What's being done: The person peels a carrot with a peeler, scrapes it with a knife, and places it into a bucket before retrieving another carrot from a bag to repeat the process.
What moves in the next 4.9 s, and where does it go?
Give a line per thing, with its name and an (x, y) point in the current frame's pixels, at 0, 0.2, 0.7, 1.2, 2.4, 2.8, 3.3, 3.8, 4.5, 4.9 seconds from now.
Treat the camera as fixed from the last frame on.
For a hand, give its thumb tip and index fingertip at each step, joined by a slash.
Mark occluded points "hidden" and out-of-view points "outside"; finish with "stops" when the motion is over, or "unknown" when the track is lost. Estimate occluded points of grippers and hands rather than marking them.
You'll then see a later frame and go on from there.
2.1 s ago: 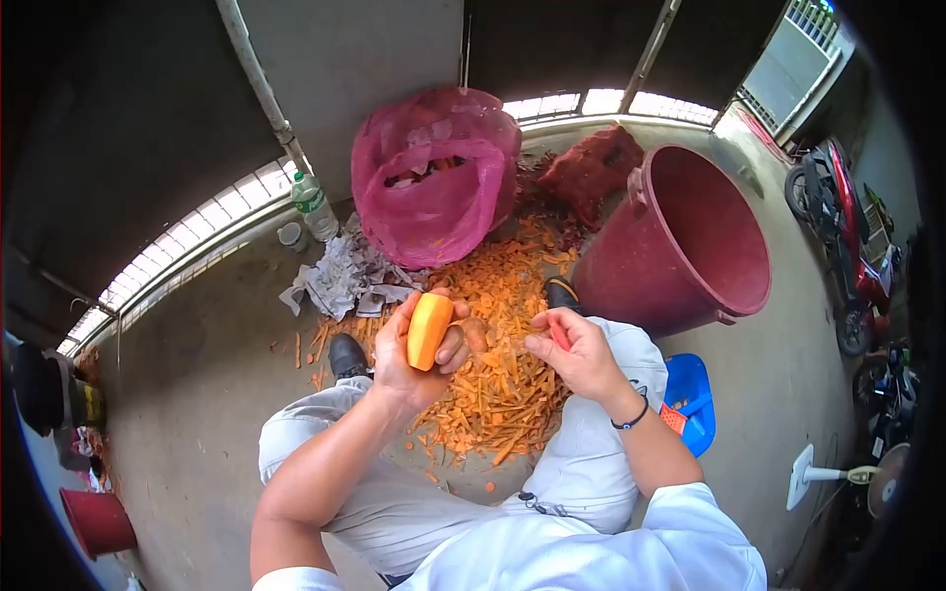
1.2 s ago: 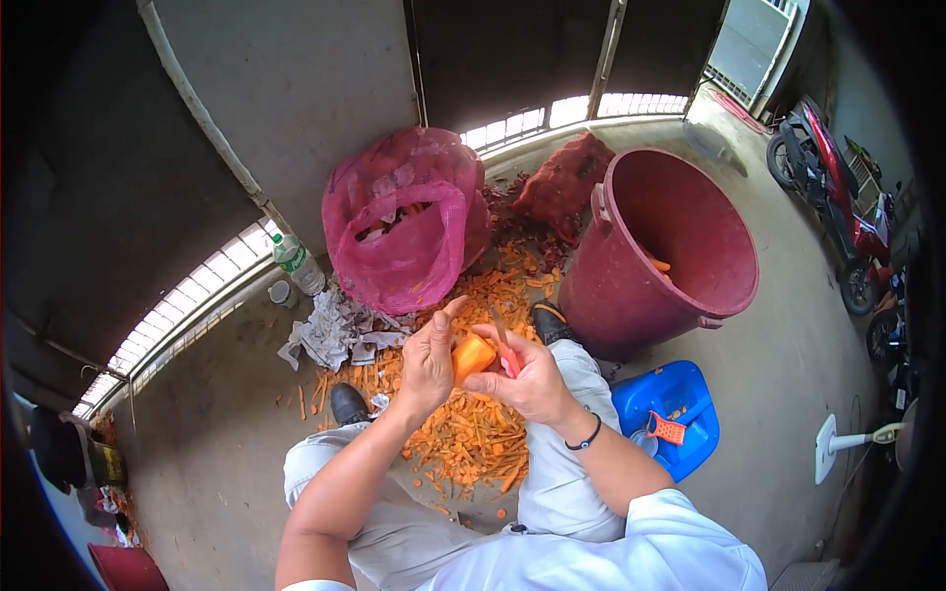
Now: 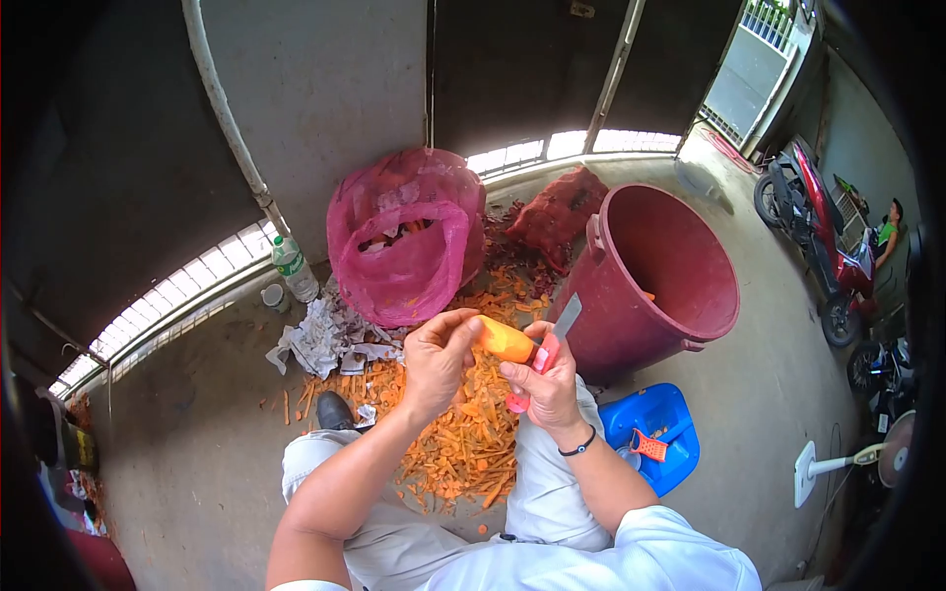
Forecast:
short peeled carrot: (503, 340) (502, 337) (545, 312) (676, 296) hidden hidden hidden hidden hidden hidden
knife with red handle: (551, 344) (554, 348) (583, 336) (691, 322) (666, 425) (669, 426) stops
orange Y-shaped peeler: (647, 446) (647, 446) (647, 446) (647, 446) (647, 446) (620, 337) (522, 348) (542, 350) (544, 340) (543, 324)
left hand: (471, 319)/(473, 307) (420, 294)/(425, 296) (481, 332)/(481, 339) (477, 329)/(473, 319) (387, 298)/(376, 284) (404, 283)/(403, 271) (398, 253)/(401, 254) (402, 237)/(382, 232) (393, 241)/(387, 232) (387, 239)/(386, 224)
right hand: (507, 365)/(528, 332) (506, 369)/(530, 333) (557, 336)/(573, 312) (700, 297)/(699, 298) (657, 444)/(665, 427) (607, 348)/(613, 311) (529, 346)/(530, 317) (555, 342)/(554, 316) (554, 341)/(555, 314) (549, 329)/(551, 301)

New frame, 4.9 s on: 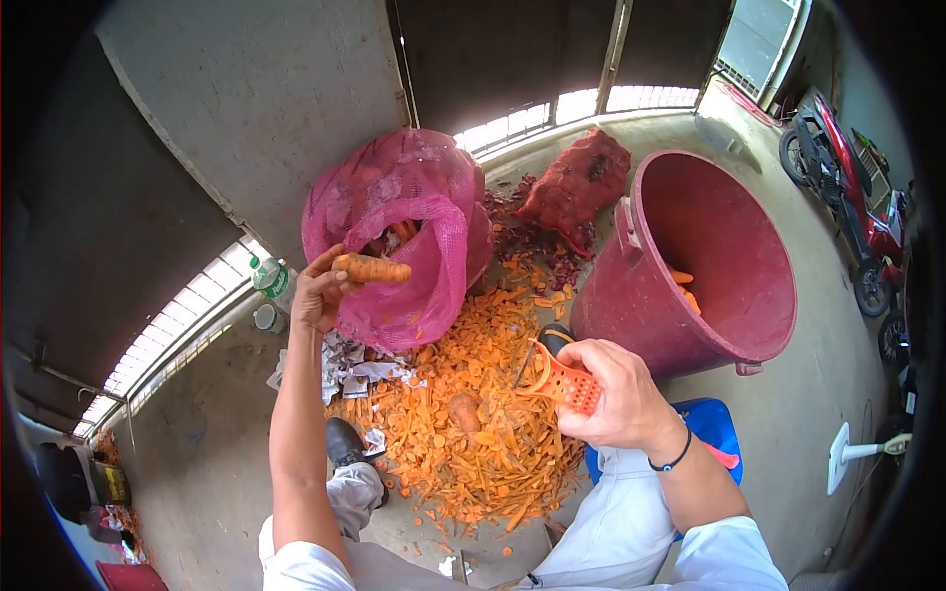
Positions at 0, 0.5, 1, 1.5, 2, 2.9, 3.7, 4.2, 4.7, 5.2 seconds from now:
orange Y-shaped peeler: (560, 383) (519, 406) (448, 389) (428, 483) (430, 505) (419, 499) (495, 378) (427, 511) (481, 396) (431, 517)
long tapered carrot: (371, 269) (400, 379) (391, 465) (399, 443) (415, 463) (399, 467) (394, 480) (403, 475) (390, 481) (415, 475)
left hand: (344, 270)/(345, 245) (342, 352)/(366, 347) (360, 446)/(408, 436) (380, 426)/(405, 424) (399, 448)/(421, 436) (378, 448)/(403, 444) (378, 462)/(409, 458) (387, 461)/(413, 444) (373, 462)/(403, 456) (391, 470)/(422, 454)
right hand: (566, 406)/(570, 365) (506, 421)/(501, 388) (453, 397)/(435, 374) (448, 500)/(442, 475) (447, 514)/(435, 493) (434, 505)/(429, 487) (500, 381)/(506, 369) (441, 513)/(434, 498) (489, 399)/(487, 381) (444, 516)/(439, 498)

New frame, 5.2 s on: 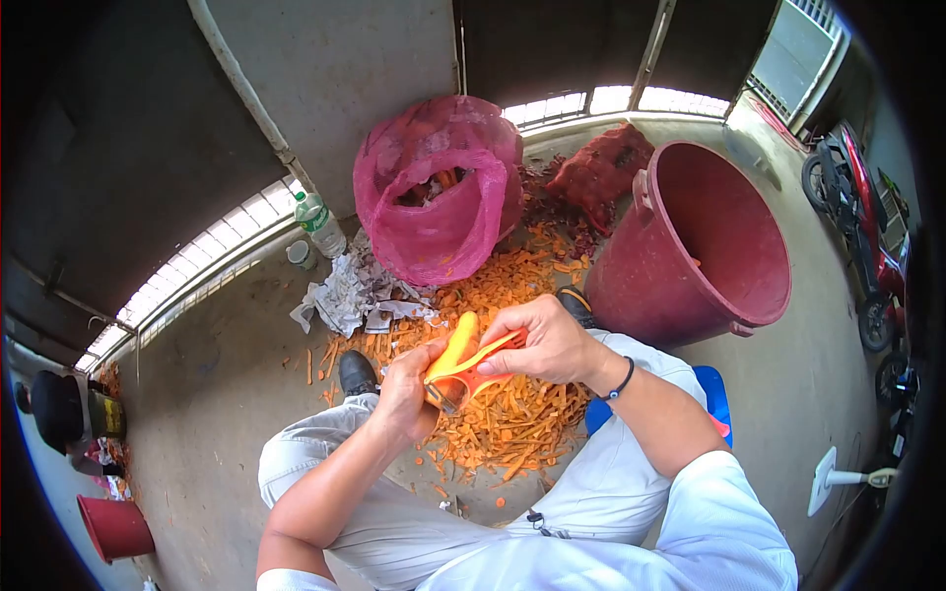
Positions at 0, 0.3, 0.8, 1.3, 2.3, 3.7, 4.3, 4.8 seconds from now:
orange Y-shaped peeler: (471, 372) (549, 259) (467, 369) (537, 265) (535, 271) (541, 275) (485, 344) (468, 367)
long tapered carrot: (454, 352) (449, 368) (444, 352) (450, 372) (445, 366) (450, 371) (452, 364) (443, 353)
left hand: (435, 342)/(461, 335) (439, 343)/(466, 345) (428, 335)/(453, 335) (441, 350)/(468, 355) (432, 343)/(464, 348) (436, 347)/(467, 357) (434, 344)/(458, 351) (424, 334)/(456, 336)
right hand: (485, 368)/(482, 352) (555, 257)/(558, 248) (481, 370)/(482, 355) (545, 264)/(549, 254) (543, 265)/(548, 257) (549, 271)/(554, 266) (492, 350)/(500, 333) (480, 368)/(487, 351)

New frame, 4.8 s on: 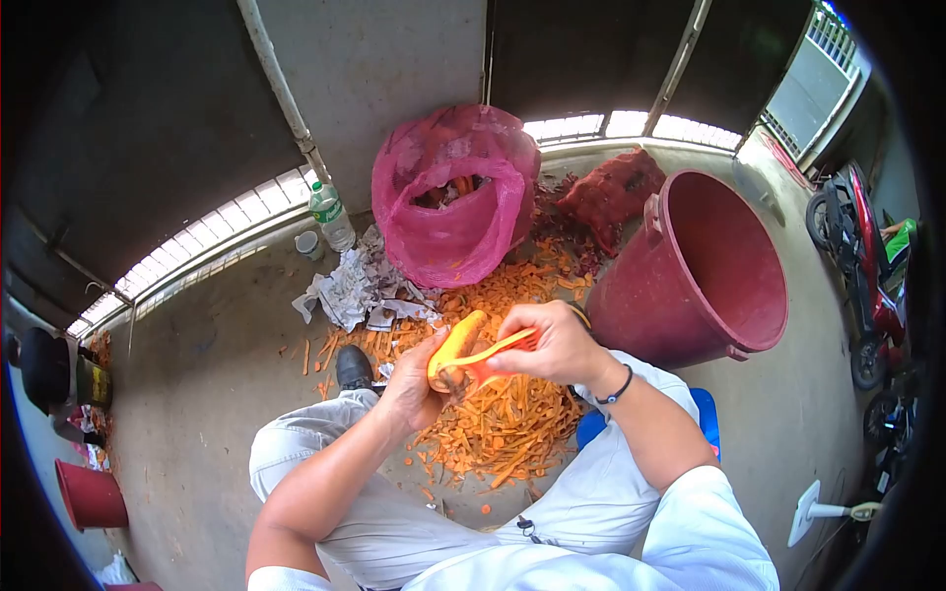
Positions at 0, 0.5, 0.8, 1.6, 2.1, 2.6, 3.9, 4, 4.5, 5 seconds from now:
orange Y-shaped peeler: (483, 362) (490, 362) (489, 364) (559, 275) (483, 376) (523, 324) (565, 281) (547, 297) (547, 305) (533, 318)
long tapered carrot: (457, 349) (472, 354) (473, 358) (452, 357) (472, 357) (457, 355) (469, 368) (467, 365) (471, 362) (471, 358)
left hand: (441, 328)/(471, 333) (460, 337)/(482, 346) (459, 336)/(479, 349) (437, 336)/(466, 350) (458, 338)/(481, 350) (444, 332)/(472, 346) (454, 347)/(473, 359) (455, 346)/(478, 350) (464, 353)/(475, 357) (479, 362)/(478, 350)
right hand: (495, 364)/(503, 348) (508, 356)/(513, 341) (507, 359)/(513, 343) (565, 272)/(575, 266) (496, 370)/(499, 354) (532, 326)/(541, 313) (575, 278)/(584, 271) (554, 292)/(568, 288) (556, 300)/(563, 293) (541, 315)/(551, 304)

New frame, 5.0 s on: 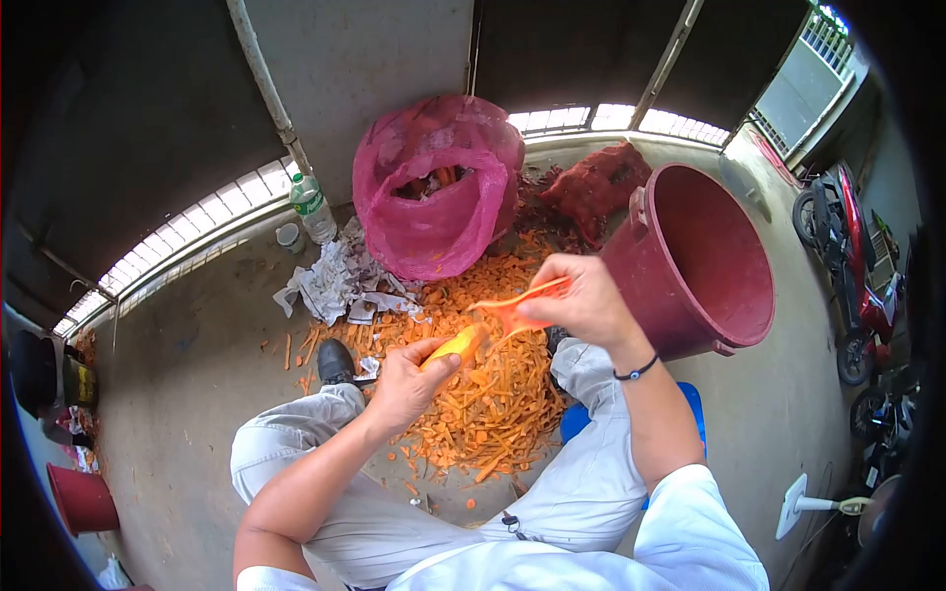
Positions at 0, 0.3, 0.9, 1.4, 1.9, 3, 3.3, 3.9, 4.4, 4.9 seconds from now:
orange Y-shaped peeler: (514, 312) (553, 276) (507, 321) (518, 326) (535, 302) (478, 348) (451, 369) (457, 383) (452, 370) (461, 363)
long tapered carrot: (451, 353) (452, 355) (452, 355) (460, 359) (455, 369) (410, 340) (427, 354) (453, 379) (444, 350) (441, 347)
left hand: (459, 358)/(458, 345) (459, 373)/(447, 338) (448, 373)/(445, 336) (442, 374)/(452, 341) (434, 382)/(451, 356) (396, 314)/(426, 324) (423, 330)/(440, 340) (449, 354)/(466, 369) (433, 325)/(455, 336) (426, 324)/(451, 327)
right hand: (522, 309)/(533, 297) (555, 274)/(567, 266) (520, 314)/(531, 302) (531, 315)/(541, 301) (542, 292)/(554, 286) (492, 344)/(496, 330) (466, 369)/(470, 355) (476, 382)/(481, 365) (470, 366)/(475, 348) (479, 352)/(488, 341)

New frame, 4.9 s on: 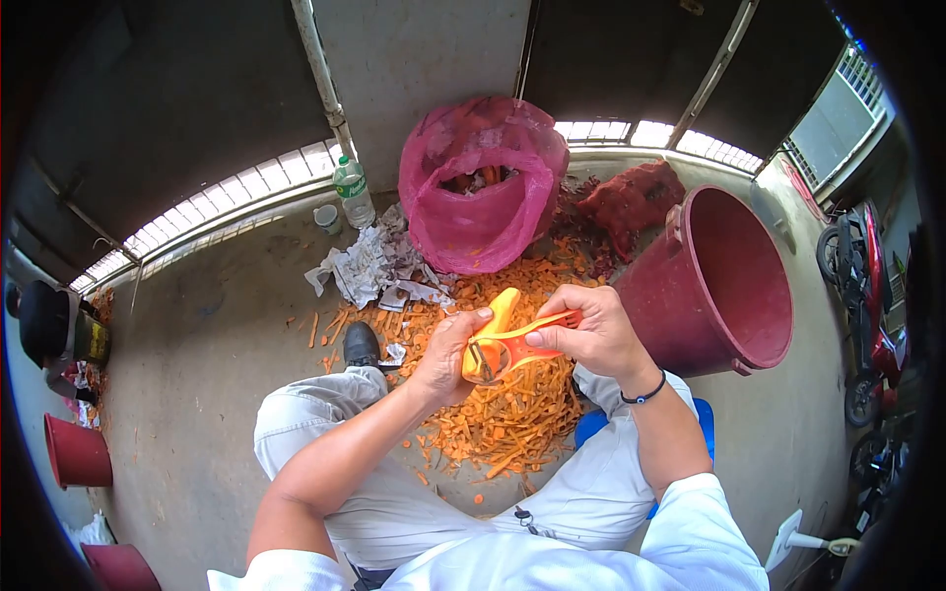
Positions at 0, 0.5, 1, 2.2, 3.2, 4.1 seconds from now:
knife with red handle: hidden hidden hidden hidden (690, 442) (583, 250)
orange Y-shaped peeler: (513, 347) (554, 299) (528, 331) (583, 278) (671, 462) hidden
long tapered carrot: (491, 332) (474, 329) (464, 318) (476, 325) (492, 356) (502, 383)
left hand: (480, 308)/(502, 315) (462, 305)/(492, 312) (447, 293)/(479, 296) (468, 310)/(480, 297) (477, 313)/(504, 327) (503, 343)/(522, 357)
right hand: (533, 338)/(541, 328) (564, 296)/(575, 286) (540, 331)/(548, 314) (593, 274)/(600, 270) (679, 463)/(683, 459) (558, 278)/(589, 265)

